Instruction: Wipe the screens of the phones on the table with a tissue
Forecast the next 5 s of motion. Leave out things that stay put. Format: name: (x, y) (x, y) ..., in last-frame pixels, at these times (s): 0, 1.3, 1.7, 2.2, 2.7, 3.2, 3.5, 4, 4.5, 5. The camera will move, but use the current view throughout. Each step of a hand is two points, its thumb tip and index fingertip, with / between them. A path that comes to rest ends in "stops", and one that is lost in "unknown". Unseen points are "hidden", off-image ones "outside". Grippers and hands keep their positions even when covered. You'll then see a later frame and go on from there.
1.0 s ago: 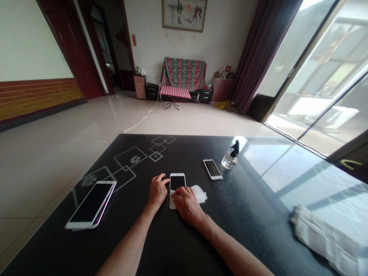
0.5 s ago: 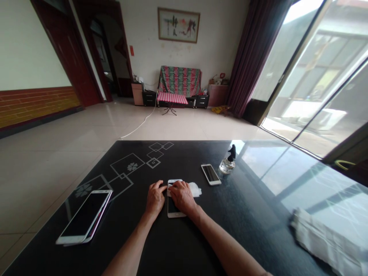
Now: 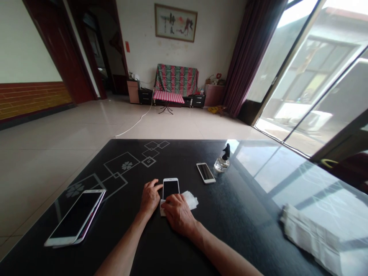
white tissue: (186, 202) (187, 203) (194, 201) (197, 203) (192, 184) (196, 193) (199, 206) (193, 189) (192, 188) (189, 184)
right hand: (168, 210)/(158, 210) (167, 213)/(163, 209) (173, 208)/(170, 205) (177, 211)/(173, 207) (173, 182)/(172, 181) (178, 193)/(174, 193) (181, 210)/(172, 209) (176, 189)/(169, 189) (175, 187)/(169, 187) (171, 181)/(167, 182)

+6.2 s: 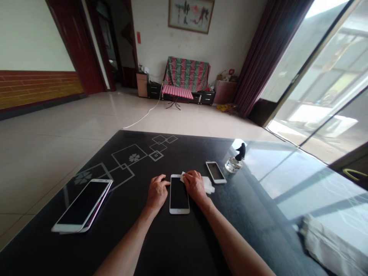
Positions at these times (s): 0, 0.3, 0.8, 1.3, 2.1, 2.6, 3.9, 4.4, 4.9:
white tissue: (203, 183) (191, 179) (202, 182) (198, 183) (193, 183) (196, 198) (199, 202) (202, 203) (208, 205)
left hand: (161, 185)/(170, 183) (161, 185)/(170, 184) (161, 185)/(170, 183) (161, 185)/(169, 184) (160, 184)/(168, 182) (160, 185)/(169, 181) (168, 182)/(171, 180) stops
right hand: (184, 177)/(182, 177) (172, 174)/(170, 175) (183, 176)/(180, 176) (178, 176)/(176, 177) (173, 181)/(171, 180) (173, 204)/(169, 200) (177, 214)/(172, 208) (181, 212)/(176, 206) (187, 210)/(181, 205)

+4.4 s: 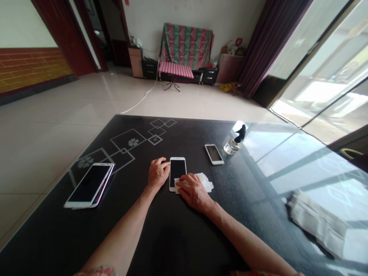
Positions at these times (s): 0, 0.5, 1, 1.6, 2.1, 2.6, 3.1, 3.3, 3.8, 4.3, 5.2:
white tissue: (200, 182) (204, 183) (198, 162) (200, 180) (195, 176) (196, 166) (195, 163) (197, 163) (197, 163) (196, 163) (191, 163)
right hand: (180, 189)/(175, 185) (185, 188)/(180, 184) (179, 161)/(177, 161) (180, 185)/(176, 183) (175, 181)/(171, 179) (177, 169)/(173, 167) (178, 163)/(174, 162) (179, 162)/(175, 162) (179, 163)/(175, 162) (179, 164)/(175, 163) (173, 167)/(169, 166)

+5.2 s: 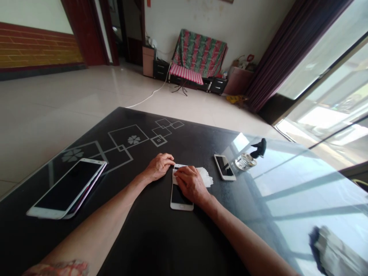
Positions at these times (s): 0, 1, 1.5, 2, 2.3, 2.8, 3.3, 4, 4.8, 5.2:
white tissue: (200, 176) (197, 183) (200, 190) (199, 190) (207, 193) (201, 188) (209, 187) (211, 184) (208, 179) (206, 179)
right hand: (178, 177)/(173, 175) (175, 186)/(169, 185) (179, 193)/(173, 190) (176, 195)/(170, 190) (183, 191)/(179, 189) (179, 191)/(172, 184) (189, 183)/(185, 178) (190, 176)/(187, 177) (186, 171)/(183, 170) (183, 171)/(180, 169)

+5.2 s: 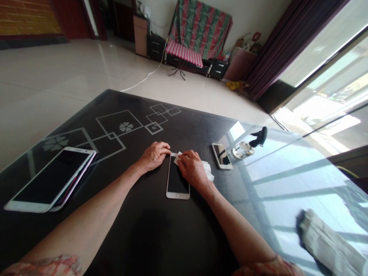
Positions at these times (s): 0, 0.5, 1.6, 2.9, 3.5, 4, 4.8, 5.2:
white tissue: (203, 168) (195, 166) (204, 172) (201, 178) (194, 180) (207, 186) (208, 185) (193, 168)
right hand: (179, 160)/(176, 158) (172, 164)/(168, 161) (182, 169)/(178, 169) (187, 185)/(182, 181) (169, 189)/(162, 183) (187, 193)/(179, 189) (187, 190)/(179, 186) (169, 175)/(163, 172)

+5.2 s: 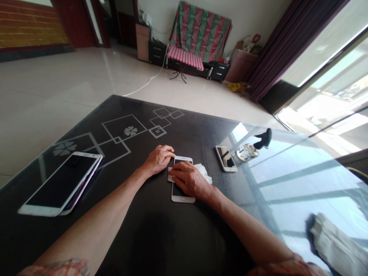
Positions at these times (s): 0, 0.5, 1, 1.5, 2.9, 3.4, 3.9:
white tissue: (197, 172) (201, 167) (211, 171) (203, 163) (204, 164) (210, 165) (216, 183)
right hand: (174, 178)/(168, 176) (179, 171)/(172, 168) (190, 172)/(183, 170) (182, 162)/(176, 160) (181, 161)/(176, 160) (188, 157)/(184, 155) (193, 175)/(188, 171)

